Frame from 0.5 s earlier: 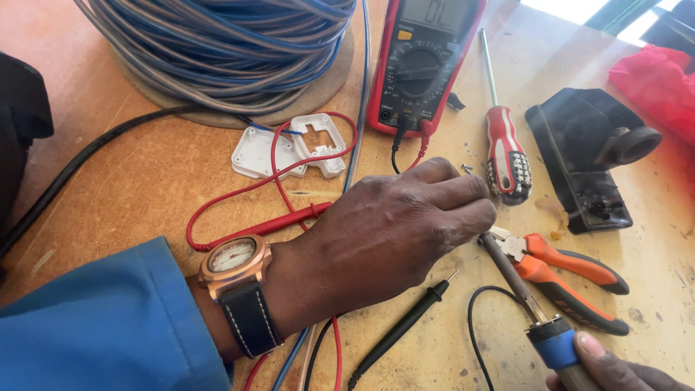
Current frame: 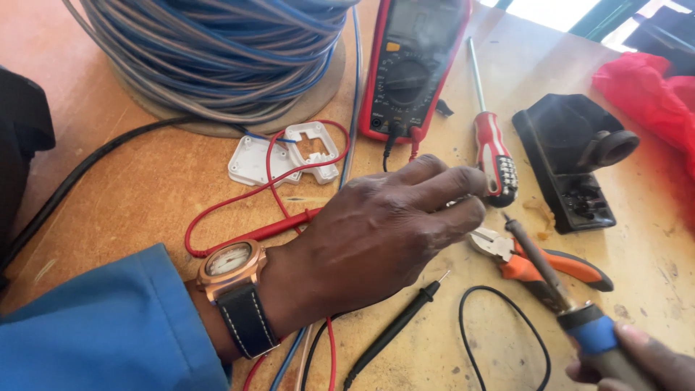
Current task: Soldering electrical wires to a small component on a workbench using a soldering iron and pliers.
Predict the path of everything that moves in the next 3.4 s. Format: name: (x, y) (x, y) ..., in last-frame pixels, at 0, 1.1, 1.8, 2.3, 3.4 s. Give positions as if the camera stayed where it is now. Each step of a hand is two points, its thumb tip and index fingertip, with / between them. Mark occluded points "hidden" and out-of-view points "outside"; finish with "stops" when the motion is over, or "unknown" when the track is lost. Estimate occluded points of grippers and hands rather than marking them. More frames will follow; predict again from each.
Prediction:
soldering iron with blue and grey handle: (592, 330) (647, 178) stops
blue and grey wire pair: (299, 345) (299, 345) (299, 345) (299, 345) (324, 192)
red multimeter test lead: (289, 223) (289, 223) (289, 223) (302, 283) (258, 297)
left hand: (447, 222)/(476, 215) (399, 107)/(369, 110) (327, 219)/(333, 220) (275, 213)/(299, 195) outside/(430, 139)
right hand: (657, 326)/(658, 267) (569, 220)/(532, 225) (368, 290)/(321, 279) (363, 241)/(365, 228) (383, 195)/(395, 199)

